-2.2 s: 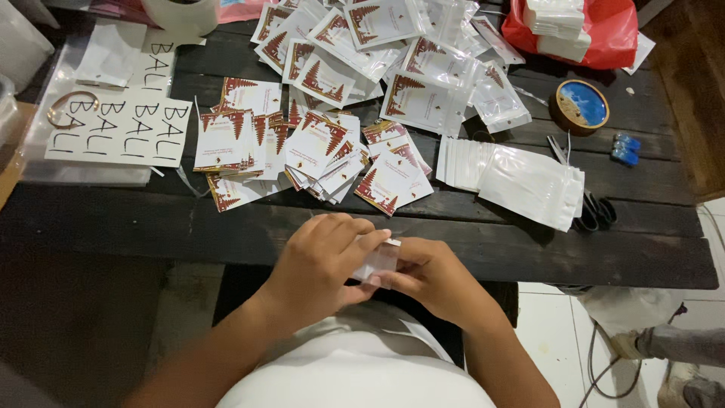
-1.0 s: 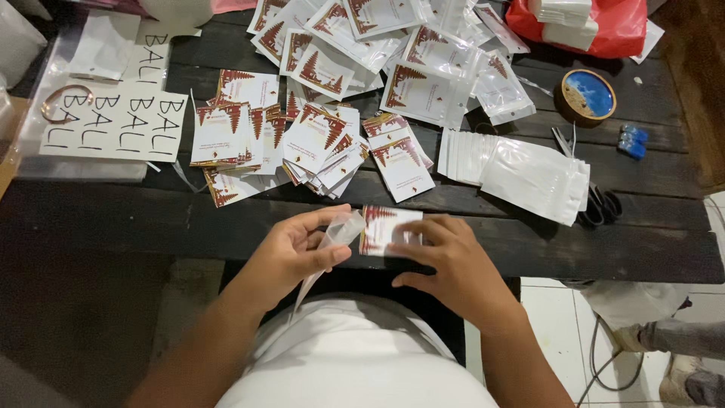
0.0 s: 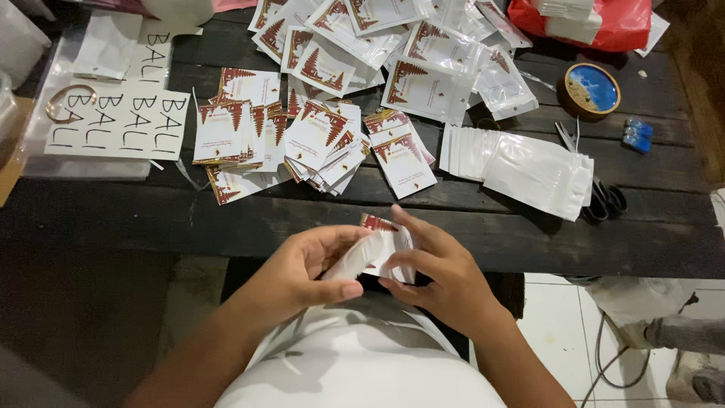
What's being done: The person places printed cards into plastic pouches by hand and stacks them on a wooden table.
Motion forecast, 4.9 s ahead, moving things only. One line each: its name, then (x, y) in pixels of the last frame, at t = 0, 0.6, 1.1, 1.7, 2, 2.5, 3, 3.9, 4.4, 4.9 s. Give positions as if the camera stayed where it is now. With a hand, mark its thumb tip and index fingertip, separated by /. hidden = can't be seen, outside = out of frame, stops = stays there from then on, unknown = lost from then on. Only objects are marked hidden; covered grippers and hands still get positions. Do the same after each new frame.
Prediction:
white plastic zip pouch: (349, 263) (351, 259) (357, 265) (352, 266) (337, 253) (350, 251) (372, 277) (347, 61) (335, 26) (335, 26)
white card with red temple print: (387, 245) (408, 255) (400, 264) (401, 256) (385, 235) (362, 247) (354, 180) (343, 70) (337, 39) (337, 39)
white plastic zip pouch: (538, 177) (538, 177) (538, 177) (538, 177) (538, 177) (538, 177) (538, 177) (544, 172) (548, 168) (424, 194)
left hand: (365, 299)/(375, 239) (377, 296)/(367, 221) (385, 299)/(381, 235) (388, 296)/(383, 223) (385, 272)/(363, 205) (384, 276)/(363, 207) (398, 288)/(397, 242) (342, 68)/(315, 45) (376, 79)/(359, 62) (370, 196)/(379, 198)
right hand: (383, 275)/(384, 262) (424, 272)/(411, 246) (415, 279)/(400, 255) (407, 306)/(414, 222) (422, 249)/(428, 214) (404, 256)/(395, 235) (389, 281)/(363, 293) (521, 198)/(517, 187) (545, 179)/(539, 174) (465, 219)/(482, 176)

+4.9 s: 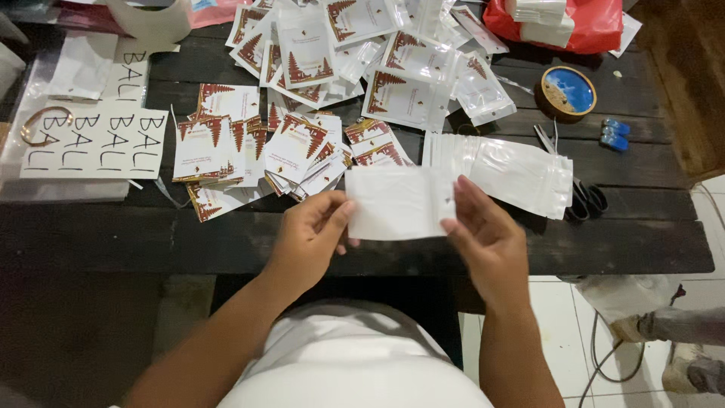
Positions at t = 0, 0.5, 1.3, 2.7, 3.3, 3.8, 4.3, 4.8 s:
white plastic zip pouch: (401, 203) (392, 214) (381, 236) (396, 239) (398, 229) (386, 267) (374, 272) (331, 248)
white plastic zip pouch: hidden hidden (325, 220) (346, 226) stops
left hand: (350, 206)/(360, 207) (333, 214)/(341, 210) (345, 244)/(338, 211) (364, 279)/(359, 284) (354, 263)/(349, 278) (407, 301)/(400, 226) (387, 284)/(392, 234) (358, 271)/(343, 210)
right hand: (446, 225)/(461, 182) (441, 224)/(449, 195) (423, 259)/(413, 270) (366, 300)/(387, 288) (373, 268)/(380, 271) (402, 262)/(412, 254) (403, 268)/(393, 277) (393, 196)/(422, 167)

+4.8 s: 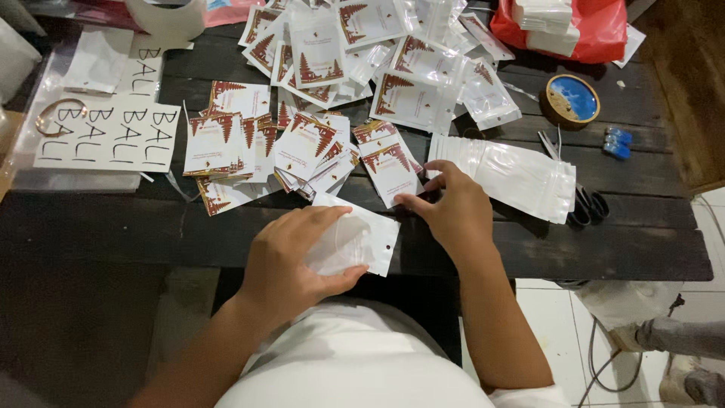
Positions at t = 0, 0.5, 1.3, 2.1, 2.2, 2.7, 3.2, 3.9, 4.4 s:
white plastic zip pouch: (342, 244) (353, 267) (348, 258) (336, 251) (340, 253) (362, 276) (346, 254) (360, 258) (367, 247)
white card with red temple print: (393, 176) (399, 230) (399, 214) (410, 227) (413, 234) (405, 267) (384, 237) (362, 256) hidden
left hand: (365, 269)/(353, 209) (375, 311)/(375, 238) (369, 301)/(372, 231) (357, 286)/(348, 225) (362, 288)/(351, 220) (388, 306)/(384, 241) (379, 282)/(362, 209) (384, 272)/(371, 220) (397, 283)/(377, 200)
right hand: (399, 198)/(428, 170) (413, 240)/(420, 251) (429, 216)/(423, 218) (416, 252)/(417, 210) (422, 256)/(423, 206) (411, 274)/(400, 253) (416, 246)/(426, 208) (386, 275)/(368, 251) (398, 252)/(377, 237)

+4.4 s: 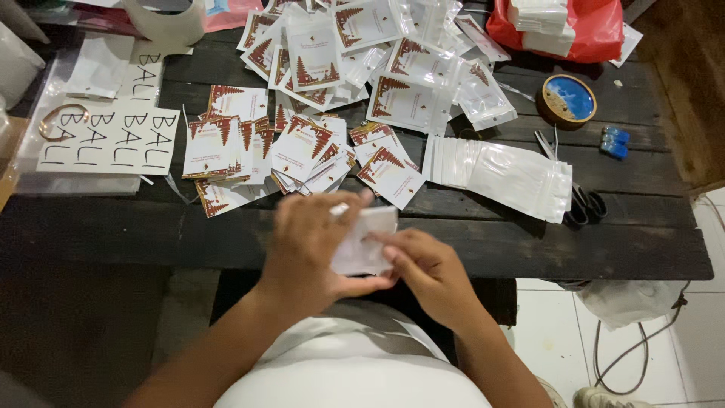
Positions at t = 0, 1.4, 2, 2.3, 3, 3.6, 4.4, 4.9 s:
white plastic zip pouch: (358, 246) (364, 87) stops
white plastic zip pouch: hidden (363, 249) (373, 245) (378, 218) (393, 232) (387, 218) (378, 259) (345, 242)
left hand: (390, 283)/(368, 200) (374, 285)/(367, 243) (361, 244)/(360, 249) (353, 245)/(333, 228) (370, 269)/(347, 281) (368, 260)/(354, 273) (386, 283)/(396, 220) (360, 258)/(355, 210)
right hand: (390, 251)/(370, 237) (443, 205)/(442, 195) (391, 255)/(385, 239) (412, 241)/(414, 240) (373, 274)/(379, 267) (396, 241)/(401, 242) (399, 263)/(377, 253) (412, 199)/(421, 190)

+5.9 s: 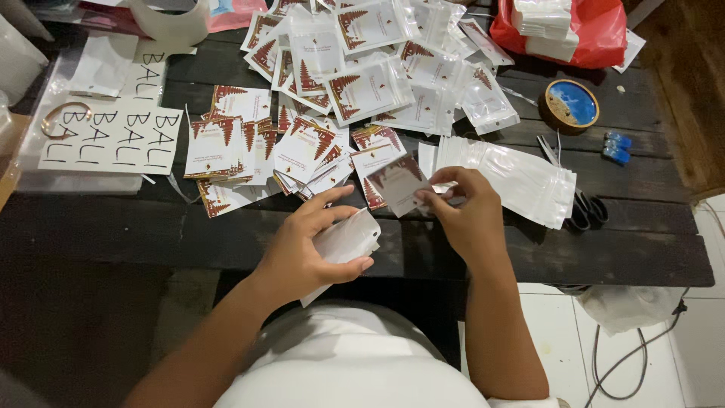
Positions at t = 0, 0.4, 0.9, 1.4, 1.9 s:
white plastic zip pouch: (344, 246) (346, 253) (347, 256) (358, 265) (361, 264)
white card with red temple print: (400, 186) (391, 232) (391, 227) (413, 239) (419, 247)
left hand: (370, 270)/(359, 218) (372, 272)/(371, 232) (369, 272)/(370, 231) (379, 304)/(369, 235) (386, 302)/(376, 222)
right hand: (419, 195)/(432, 184) (410, 234)/(409, 218) (386, 259)/(387, 220) (417, 271)/(412, 244) (426, 266)/(436, 215)

